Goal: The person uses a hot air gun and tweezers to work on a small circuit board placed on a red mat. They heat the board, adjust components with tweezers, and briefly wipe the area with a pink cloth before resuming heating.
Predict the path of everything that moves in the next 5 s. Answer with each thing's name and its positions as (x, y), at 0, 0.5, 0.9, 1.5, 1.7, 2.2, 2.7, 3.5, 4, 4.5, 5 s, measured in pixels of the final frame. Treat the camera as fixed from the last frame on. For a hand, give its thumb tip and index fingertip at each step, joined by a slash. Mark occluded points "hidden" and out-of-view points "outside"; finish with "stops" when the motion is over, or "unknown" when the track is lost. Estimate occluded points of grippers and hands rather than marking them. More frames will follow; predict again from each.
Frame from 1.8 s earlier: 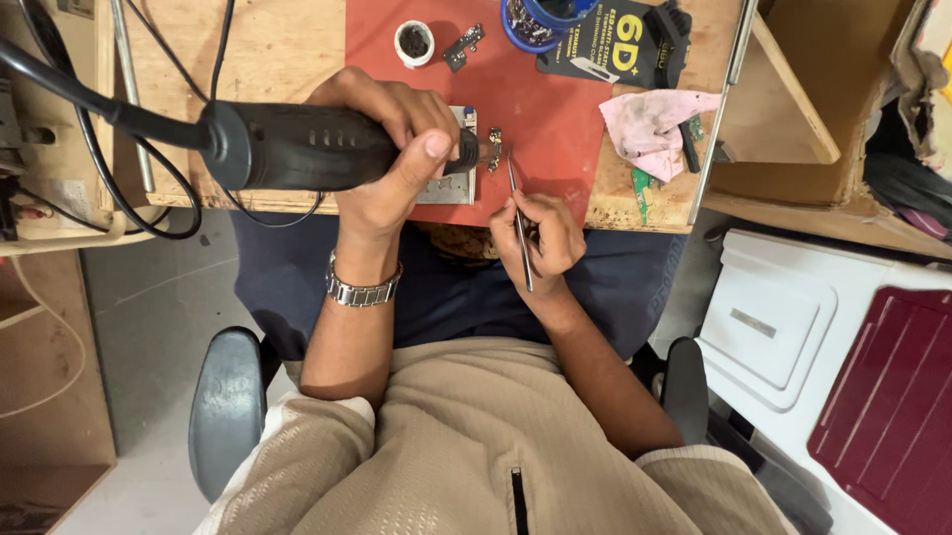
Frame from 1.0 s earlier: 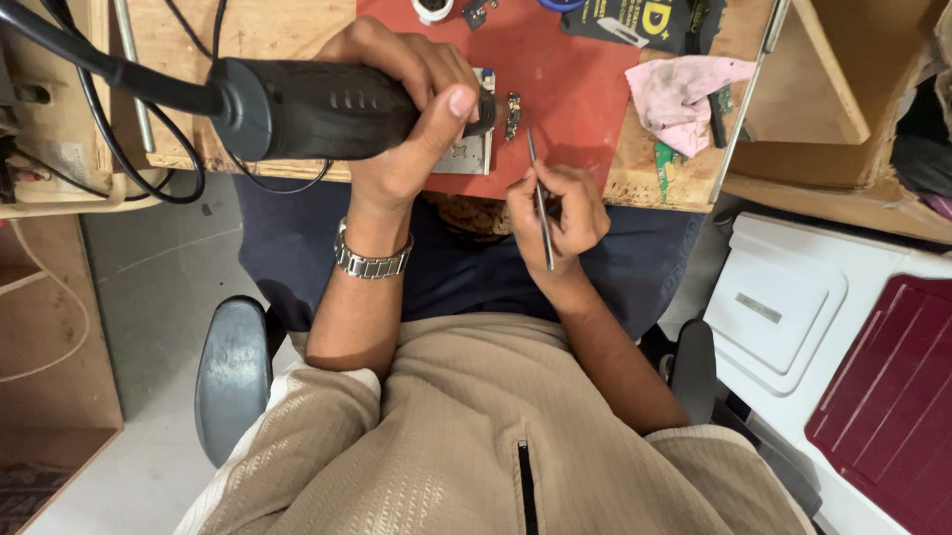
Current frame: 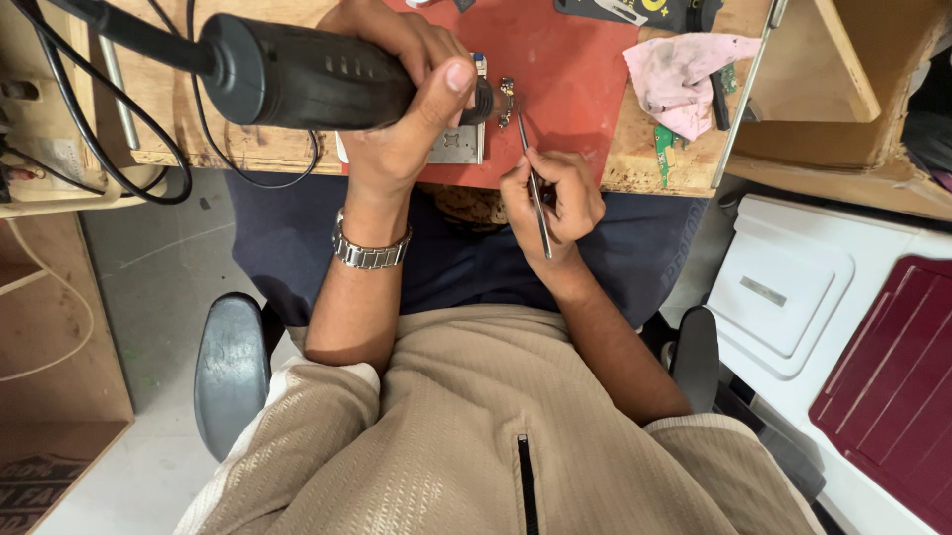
black hot air gun: (321, 80) (293, 89) (300, 92) stops
metal tweezers: (534, 187) (526, 181) (526, 180) (526, 176) (526, 177) (525, 175) (524, 176) (533, 170) (529, 169) (529, 170) (538, 162)
left hand: (466, 56)/(419, 69) (440, 52)/(404, 76) (447, 55)/(415, 95) (445, 66)/(415, 103) (446, 61)/(415, 99) (444, 65)/(410, 95) (444, 69)/(413, 106) (447, 66)/(413, 106) (443, 68)/(409, 108) (441, 69)/(408, 113) (443, 66)/(419, 114)
right hand: (525, 157)/(535, 155) (517, 150)/(527, 148) (516, 149)/(528, 147) (514, 146)/(527, 144) (514, 145)/(527, 143) (515, 147)/(527, 142) (514, 147)/(526, 142) (522, 144)/(533, 144) (519, 142)/(531, 144) (520, 143)/(532, 143) (527, 136)/(534, 137)

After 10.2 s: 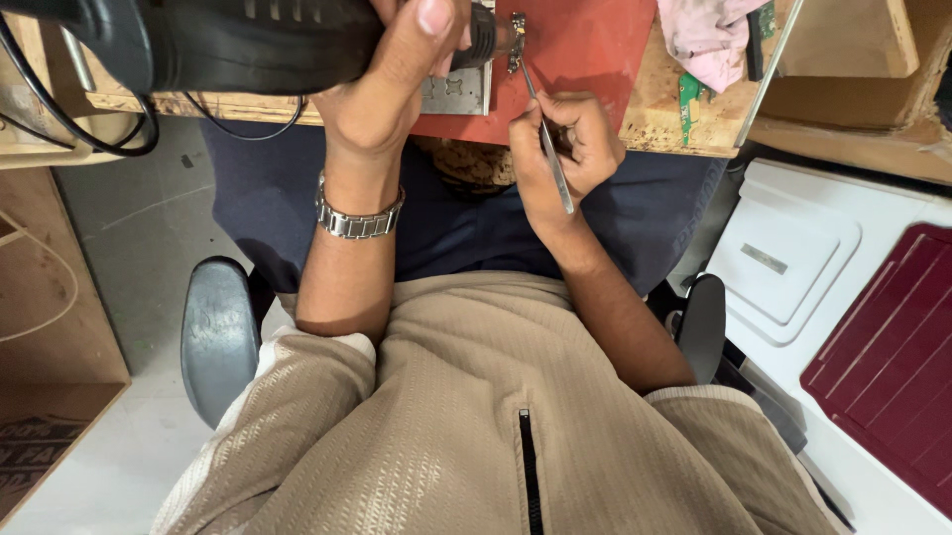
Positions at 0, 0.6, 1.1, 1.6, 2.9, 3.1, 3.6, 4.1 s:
left hand: outside/(416, 52) outside/(418, 50) (437, 3)/(418, 50) (441, 2)/(421, 49) (436, 2)/(425, 49) (434, 5)/(423, 51) (436, 10)/(425, 51) outside/(448, 41)

